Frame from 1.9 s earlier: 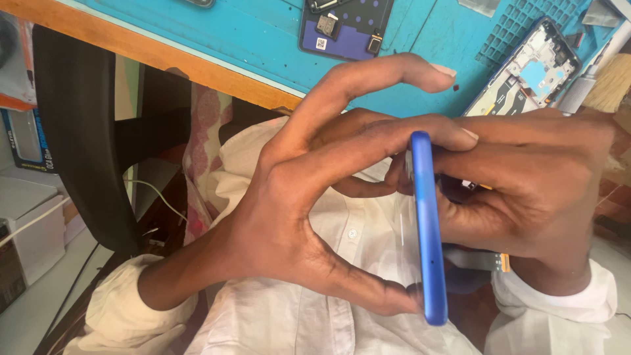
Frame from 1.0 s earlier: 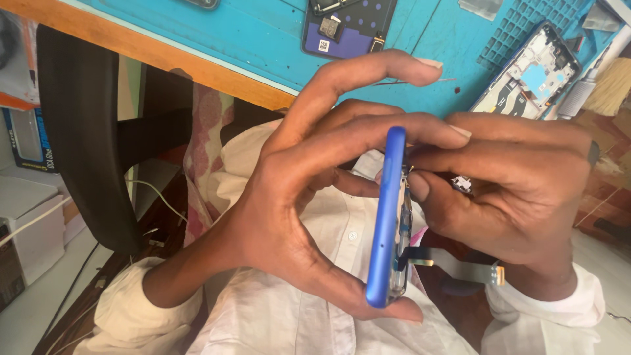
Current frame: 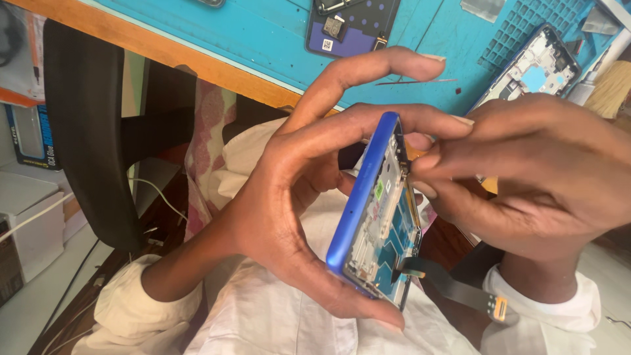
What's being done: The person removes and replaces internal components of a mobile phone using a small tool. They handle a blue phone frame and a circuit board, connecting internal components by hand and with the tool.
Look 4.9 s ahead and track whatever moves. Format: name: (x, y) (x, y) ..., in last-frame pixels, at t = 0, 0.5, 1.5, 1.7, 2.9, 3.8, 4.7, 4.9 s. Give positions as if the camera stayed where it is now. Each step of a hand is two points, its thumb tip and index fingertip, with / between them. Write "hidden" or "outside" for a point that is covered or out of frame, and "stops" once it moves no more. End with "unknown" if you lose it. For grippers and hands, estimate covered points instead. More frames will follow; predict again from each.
blue phone frame: (380, 212) (390, 223) (376, 207) (387, 205) (435, 52) outside (356, 2) (363, 10)
left hand: (391, 321)/(425, 141) (395, 329)/(441, 140) (392, 319)/(434, 124) (390, 316)/(431, 120) outside outside outside outside
right hand: (424, 166)/(441, 135) (419, 169)/(439, 136) (411, 187)/(424, 128) (411, 168)/(432, 123) (430, 161)/(462, 94) outside outside outside

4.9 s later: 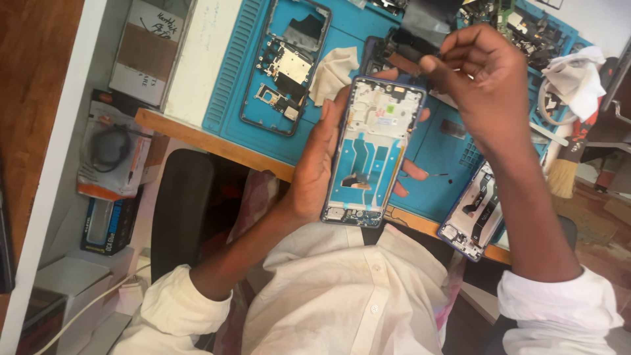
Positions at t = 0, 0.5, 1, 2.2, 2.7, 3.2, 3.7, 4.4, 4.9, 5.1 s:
circuit board with black film: (416, 47) (425, 85) (401, 109) (397, 121) (380, 125) (378, 123) (374, 128) (376, 123) (371, 126) (368, 127)
left hand: (320, 98)/(386, 78) (325, 100)/(384, 78) (325, 105)/(378, 77) (379, 132)/(381, 84) (359, 126)/(370, 94) (350, 117)/(366, 87) (347, 114)/(356, 75) (354, 117)/(361, 83) (349, 112)/(351, 80) (350, 115)/(360, 86)
right hand: (424, 69)/(440, 54) (453, 99)/(464, 71) (428, 112)/(445, 96) (429, 113)/(446, 104) (431, 120)/(442, 111) (438, 137)/(428, 131) (432, 144)/(423, 137) (430, 133)/(436, 119) (412, 138)/(407, 133) (416, 142)/(417, 132)

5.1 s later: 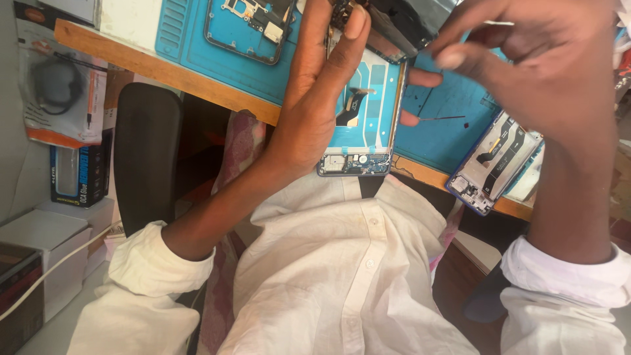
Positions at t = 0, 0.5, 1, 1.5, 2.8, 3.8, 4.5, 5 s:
blue phone frame: (370, 89) (373, 89) (375, 90) (372, 92) (375, 96) (383, 89) (382, 88) (380, 97)
circuit board with black film: (389, 24) (438, 9) (400, 23) (395, 24) (399, 31) (404, 32) (400, 33) (396, 55)
left hand: (355, 23)/outside (356, 25)/outside (334, 20)/outside (332, 23)/outside (339, 43)/outside (391, 63)/outside (392, 81)/outside (387, 99)/outside
right hand: (438, 70)/(442, 56) (475, 35)/(476, 30) (467, 18)/(465, 21) (452, 12)/(454, 17) (453, 3)/(458, 25) (454, 45)/outside (400, 105)/(413, 40) (401, 95)/(417, 49)

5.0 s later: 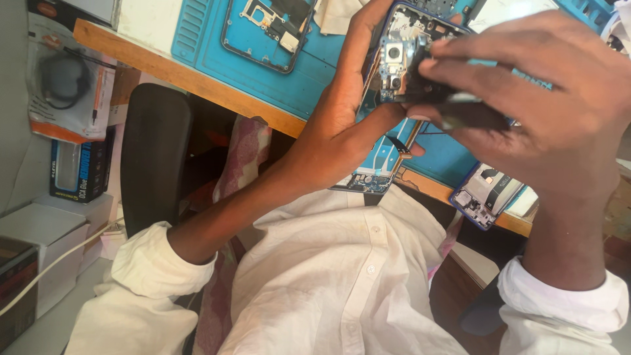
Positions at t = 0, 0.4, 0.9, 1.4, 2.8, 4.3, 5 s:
circuit board with black film: (412, 71) (423, 72) (424, 53) (412, 51) (427, 55) (420, 71) (424, 58)
left hand: (399, 113)/(387, 10) (401, 101)/(382, 8) (388, 108)/(377, 10) (375, 102)/outside (390, 83)/(382, 7) (413, 100)/(408, 61) (406, 95)/(396, 42)
right hand: (414, 110)/(434, 67) (461, 110)/(450, 79) (439, 75)/(441, 84) (457, 85)/(431, 77) (459, 90)/(448, 78) (460, 95)/(463, 76) (558, 106)/(569, 87)

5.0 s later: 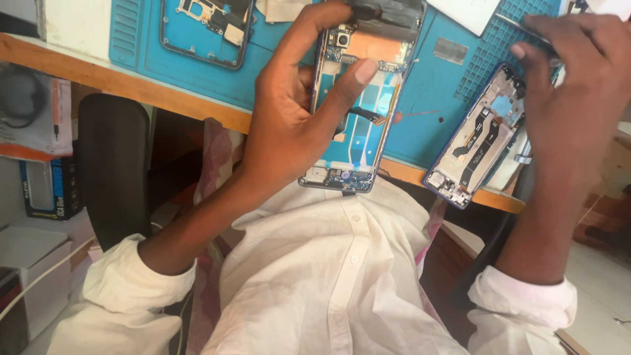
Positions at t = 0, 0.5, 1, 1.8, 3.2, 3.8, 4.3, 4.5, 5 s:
circuit board with black film: (379, 35) (369, 31) (370, 28) (370, 32) (374, 36) (381, 41) (379, 42) (381, 43) (385, 47)
metal tweezers: (530, 34) (543, 72) (470, 87) (455, 86) (458, 85) (472, 75) (476, 45) (463, 29) (462, 28)
left hand: (362, 77)/(349, 20) (362, 69)/(349, 3) (362, 68)/(346, 7) (362, 70)/(348, 14) (367, 72)/(353, 18) (372, 78)/(358, 27) (370, 76)/(348, 13) (371, 80)/outside (372, 84)/(346, 9)
right hand: (531, 74)/(541, 53) (491, 85)/(500, 63) (462, 89)/(459, 71) (455, 89)/(449, 81) (452, 98)/(436, 87) (451, 77)/(466, 62) (436, 44)/(454, 11) (428, 47)/(442, 17) (427, 66)/(444, 25)

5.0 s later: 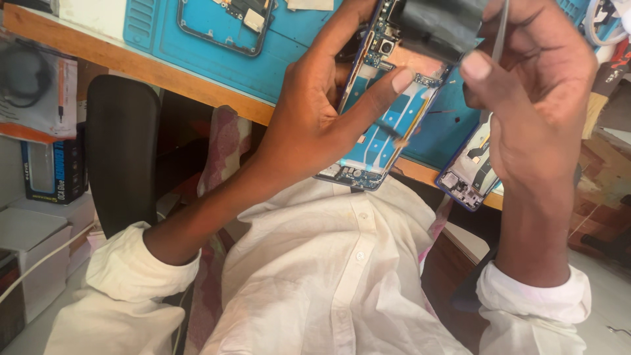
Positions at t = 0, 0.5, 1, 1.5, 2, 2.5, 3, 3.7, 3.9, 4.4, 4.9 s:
blue phone frame: (392, 99) (392, 100) (396, 101) (395, 99) (400, 102) (401, 108) (397, 113) (381, 96) (380, 101) (373, 101) (368, 113)
circuit board with black film: (419, 45) (421, 42) (428, 48) (432, 43) (435, 58) (433, 66) (429, 70) (419, 49) (417, 52) (410, 51) (398, 55)
metal tweezers: (501, 32) (477, 44) (480, 43) (512, 59) (504, 115) (510, 53) (497, 54) (481, 119) (503, 109) (492, 101) (442, 109)
left hand: (402, 83)/(382, 4) (400, 69)/outside (401, 80)/(395, 20) (398, 74)/(395, 11) (403, 81)/(406, 34) (405, 95)/(411, 33) (414, 91)/(406, 34) (343, 15)/outside (369, 31)/(418, 11) (362, 28)/(413, 20) (375, 27)/(413, 24)
right hand: (460, 68)/(481, 27) (419, 66)/(460, 20) (420, 70)/(457, 20) (424, 80)/(497, 18) (443, 148)/(469, 86) (444, 57)/(461, 40) (442, 52)/(451, 46) (452, 89)/(449, 70) (443, 70)/(463, 70) (421, 76)/(463, 52) (401, 91)/(423, 55)

